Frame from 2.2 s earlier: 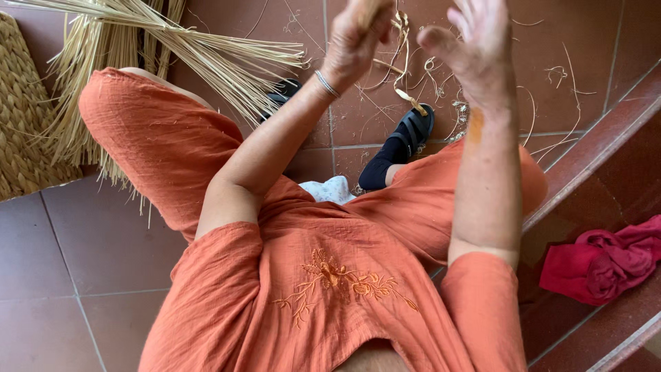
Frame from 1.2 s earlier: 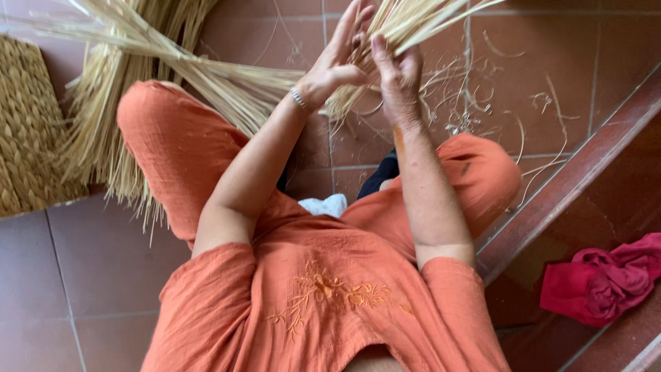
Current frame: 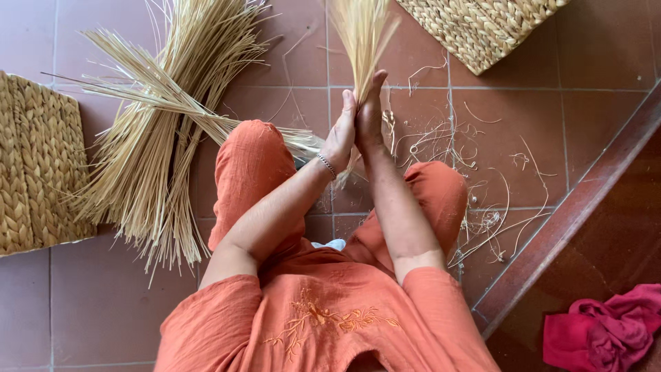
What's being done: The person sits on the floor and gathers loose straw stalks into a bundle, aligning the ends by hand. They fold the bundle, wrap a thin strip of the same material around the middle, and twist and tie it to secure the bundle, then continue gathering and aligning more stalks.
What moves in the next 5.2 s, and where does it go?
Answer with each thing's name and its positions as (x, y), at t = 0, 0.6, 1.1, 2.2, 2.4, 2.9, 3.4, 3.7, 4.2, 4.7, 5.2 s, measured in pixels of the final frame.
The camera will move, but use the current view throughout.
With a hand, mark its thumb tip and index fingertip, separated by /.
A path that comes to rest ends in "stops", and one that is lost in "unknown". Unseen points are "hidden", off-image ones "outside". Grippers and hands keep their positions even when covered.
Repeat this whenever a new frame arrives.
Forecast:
bundle of straw stalks: (362, 70) (334, 77) (353, 86) (333, 94) (345, 96) (353, 101) (422, 103) (405, 106) (390, 100) (316, 84) (324, 85)
left hand: (336, 85)/(357, 83) (334, 74)/(346, 67) (331, 82)/(351, 80) (335, 93)/(359, 82) (347, 97)/(378, 86) (315, 78)/(334, 72) (380, 132)/(379, 101) (389, 147)/(389, 142) (343, 92)/(354, 76) (319, 102)/(346, 79) (331, 91)/(351, 78)
right hand: (373, 83)/(348, 72) (361, 88)/(359, 56) (370, 89)/(368, 60) (357, 95)/(361, 66) (363, 90)/(365, 63) (375, 107)/(337, 87) (433, 85)/(414, 77) (414, 103)/(419, 75) (368, 105)/(363, 93) (326, 109)/(352, 70) (342, 94)/(347, 63)

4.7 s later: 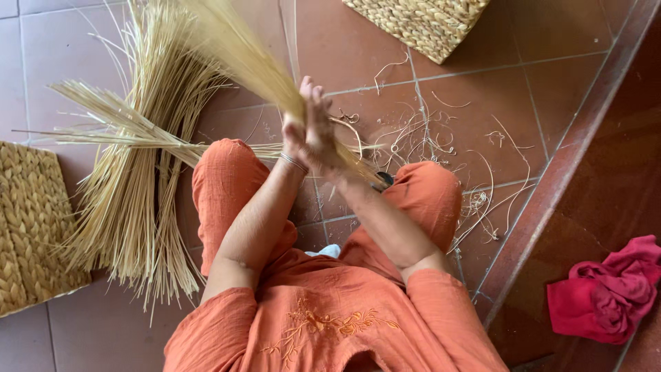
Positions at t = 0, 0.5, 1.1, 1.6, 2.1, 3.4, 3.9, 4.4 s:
bundle of straw stalks: (283, 93) (292, 92) (296, 105) (301, 107) (333, 102) (332, 99) (301, 106) (291, 106)
left hand: (288, 109)/(313, 84) (299, 97)/(318, 82) (310, 111)/(334, 90) (298, 98)/(319, 87) (314, 99)/(339, 95) (329, 108)/(350, 104) (295, 88)/(307, 93) (314, 98)/(332, 88)
right hand: (295, 114)/(315, 73) (309, 97)/(310, 68) (317, 99)/(320, 75) (317, 102)/(315, 78) (337, 87)/(334, 72) (345, 84)/(364, 67) (324, 138)/(334, 97) (323, 128)/(326, 112)

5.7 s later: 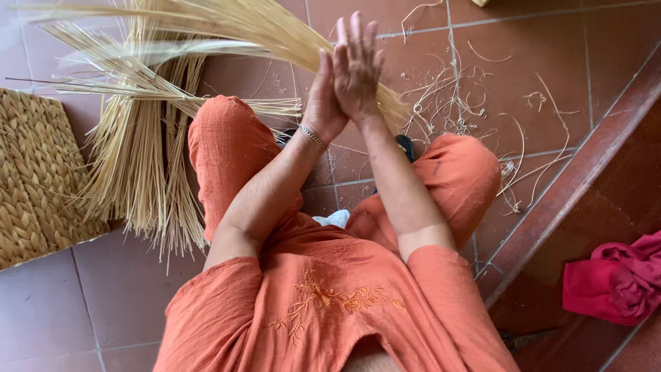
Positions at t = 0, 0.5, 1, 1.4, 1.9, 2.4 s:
bundle of straw stalks: (308, 52) (300, 54) (287, 53) (307, 46) (301, 47) (295, 46)
left hand: (313, 56)/(337, 41) (307, 63)/(326, 45) (303, 75)/(315, 41) (319, 45)/(343, 42) (295, 33)/(311, 18) (318, 40)/(339, 28)
right hand: (327, 53)/(336, 17) (316, 65)/(327, 26) (308, 76)/(323, 29) (354, 41)/(368, 3) (334, 101)/(330, 95) (339, 77)/(364, 48)

